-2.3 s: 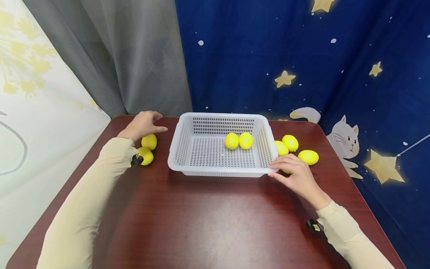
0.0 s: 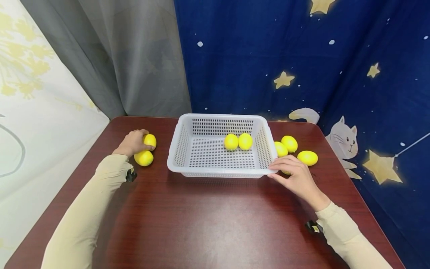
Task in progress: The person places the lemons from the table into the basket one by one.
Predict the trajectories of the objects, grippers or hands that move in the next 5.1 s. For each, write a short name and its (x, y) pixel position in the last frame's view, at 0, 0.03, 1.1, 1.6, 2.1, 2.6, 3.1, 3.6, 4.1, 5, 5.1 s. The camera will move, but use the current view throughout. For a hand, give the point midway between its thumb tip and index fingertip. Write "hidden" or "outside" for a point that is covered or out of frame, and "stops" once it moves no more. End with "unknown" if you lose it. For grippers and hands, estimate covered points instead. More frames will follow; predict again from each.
yellow lemon: (149, 142) (149, 142) (150, 135) (152, 126) (157, 121) (170, 116) (186, 114) (200, 116) (210, 121) (216, 129) (217, 130)
left hand: (146, 140) (146, 140) (147, 133) (149, 125) (155, 121) (167, 114) (183, 113) (199, 115) (208, 121) (215, 129) (215, 130)

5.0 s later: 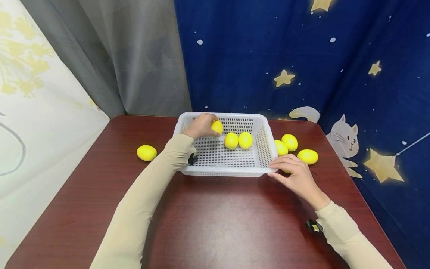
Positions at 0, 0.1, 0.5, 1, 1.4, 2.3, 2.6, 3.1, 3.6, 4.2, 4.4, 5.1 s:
yellow lemon: (216, 128) (217, 129) (218, 132) (219, 134) (219, 136) (219, 138) (219, 139) stops
left hand: (215, 128) (215, 129) (217, 132) (217, 134) (218, 135) (218, 137) (218, 137) (217, 137) (216, 125) (204, 116) (192, 114) (151, 129)

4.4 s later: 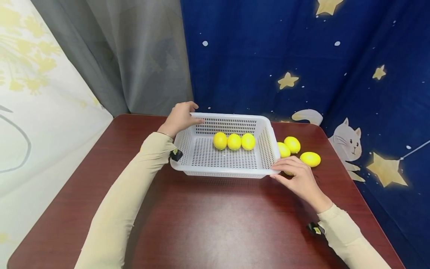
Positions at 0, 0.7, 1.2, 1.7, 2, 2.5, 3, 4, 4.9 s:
yellow lemon: (150, 152) (150, 152) (151, 152) (151, 151) (152, 151) (154, 145) (158, 133) (172, 121) (188, 120)
left hand: (196, 114) (155, 128) (149, 149) (148, 152) (148, 150) (150, 143) (154, 131) (169, 121) (186, 120)

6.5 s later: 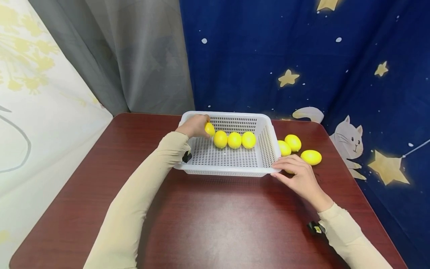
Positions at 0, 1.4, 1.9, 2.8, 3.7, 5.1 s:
yellow lemon: (208, 130) (207, 138) stops
left hand: (206, 130) (205, 139) (205, 139) (215, 117) (186, 131) (173, 167)

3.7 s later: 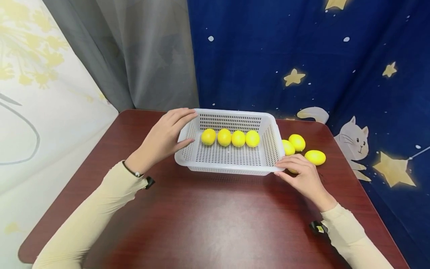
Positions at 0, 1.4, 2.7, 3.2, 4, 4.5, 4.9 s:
left hand: (191, 128) (178, 164) stops
right hand: (273, 171) (273, 171) (295, 140) stops

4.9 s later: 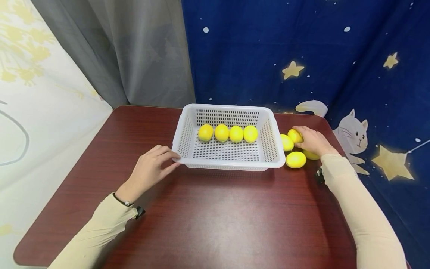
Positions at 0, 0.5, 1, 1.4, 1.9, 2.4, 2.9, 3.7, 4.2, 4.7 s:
yellow lemon: (296, 137) (296, 136) (299, 132) (300, 126) (298, 121) (292, 120) (281, 120) (263, 124) (256, 123) (247, 119)
right hand: (291, 136) (292, 135) (294, 131) (296, 126) (293, 120) (286, 119) (276, 120) (257, 125) (250, 124) (242, 120)

